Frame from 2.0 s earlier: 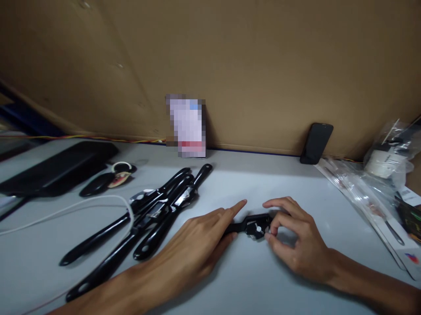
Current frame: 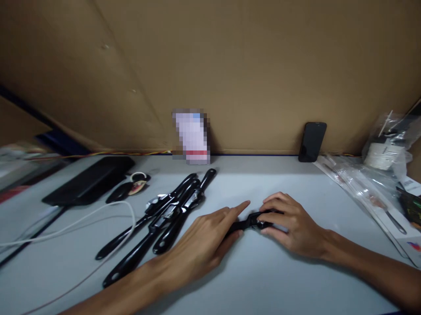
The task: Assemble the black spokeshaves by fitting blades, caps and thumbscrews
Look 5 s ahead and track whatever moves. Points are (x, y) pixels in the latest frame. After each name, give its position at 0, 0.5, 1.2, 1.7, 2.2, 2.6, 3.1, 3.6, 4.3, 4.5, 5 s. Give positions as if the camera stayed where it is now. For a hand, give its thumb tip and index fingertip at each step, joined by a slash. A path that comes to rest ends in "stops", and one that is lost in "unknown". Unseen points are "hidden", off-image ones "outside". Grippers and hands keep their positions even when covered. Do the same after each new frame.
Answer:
black spokeshave body: (255, 220) (255, 223) (255, 222) (256, 222) (259, 219) (260, 219) (259, 220) (261, 212) (276, 181) (276, 182) (280, 185)
black spokeshave with blade and cap: (191, 201) (191, 201) (191, 201) (191, 201) (191, 201) (191, 201) (191, 201) (197, 196) (226, 204) (246, 228) (243, 228)
black spokeshave cap: (261, 224) (262, 226) (260, 228) (260, 227) (255, 246) (272, 195) (272, 195) (272, 195) (295, 176) (294, 174) (291, 176)
silver thumbscrew: (262, 223) (265, 224) hidden hidden (256, 239) (267, 196) (263, 191) (263, 191) (288, 170) (287, 170) (284, 170)
grey steel blade: hidden hidden hidden hidden (261, 226) (261, 226) (265, 239) (292, 187) (309, 180) stops
left hand: (237, 228)/(251, 203) (239, 230)/(253, 206) (238, 229)/(255, 207) (238, 229)/(255, 206) (238, 228)/(251, 205) (239, 229)/(253, 208) (238, 227)/(250, 206) (227, 203)/(225, 183) (231, 213)/(239, 192) (241, 235)/(263, 211) (230, 213)/(245, 210)
right hand: (260, 228)/(255, 225) (264, 231)/(261, 229) (257, 227)/(258, 228) (257, 233)/(259, 236) (268, 240)/(252, 248) (274, 207)/(266, 207) (274, 225)/(265, 230) (291, 184)/(286, 177) (278, 193)/(277, 177) (279, 188)/(275, 174) (264, 227)/(253, 229)

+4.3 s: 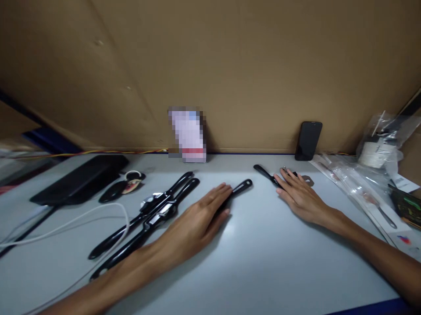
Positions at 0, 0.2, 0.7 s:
black spokeshave with blade and cap: (222, 202) (243, 225) (239, 225)
left hand: (228, 211)/(235, 191) (238, 233)/(259, 208) (226, 210)/(242, 208)
right hand: (275, 191)/(274, 176) (275, 186)/(272, 172) (260, 225)/(249, 227)

